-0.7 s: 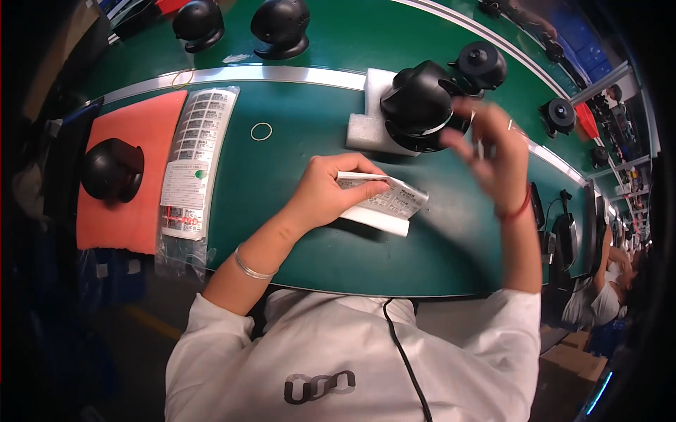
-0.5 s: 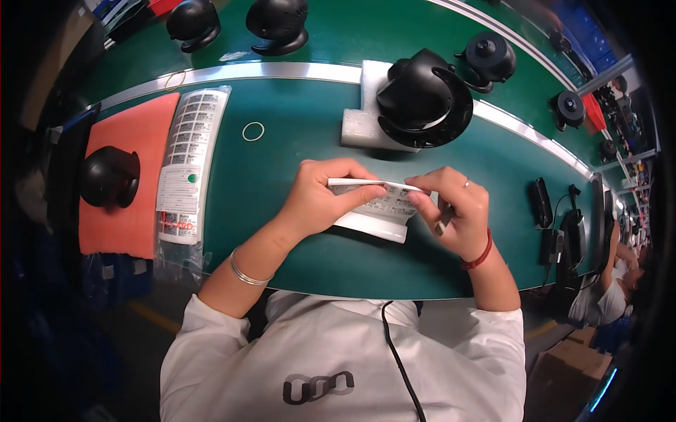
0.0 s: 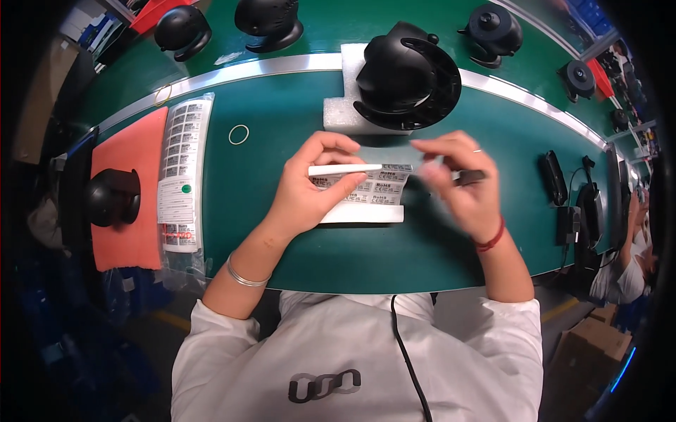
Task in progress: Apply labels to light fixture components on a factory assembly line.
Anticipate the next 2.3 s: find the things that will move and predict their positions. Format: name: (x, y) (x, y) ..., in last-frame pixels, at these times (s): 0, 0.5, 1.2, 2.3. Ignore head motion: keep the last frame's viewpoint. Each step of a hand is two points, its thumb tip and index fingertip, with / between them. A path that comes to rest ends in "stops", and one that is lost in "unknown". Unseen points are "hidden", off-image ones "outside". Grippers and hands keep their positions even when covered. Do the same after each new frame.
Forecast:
black tweezers: (463, 177) (461, 192) (472, 181) (440, 164)
small printed label: hidden (387, 159) (407, 135) (399, 129)
left hand: (362, 181)/(353, 153) (357, 170)/(346, 138) (355, 176)/(348, 126) (363, 171)/(350, 97)
right hand: (420, 170)/(418, 149) (427, 202)/(432, 163) (452, 169)/(448, 158) (416, 152)/(417, 138)

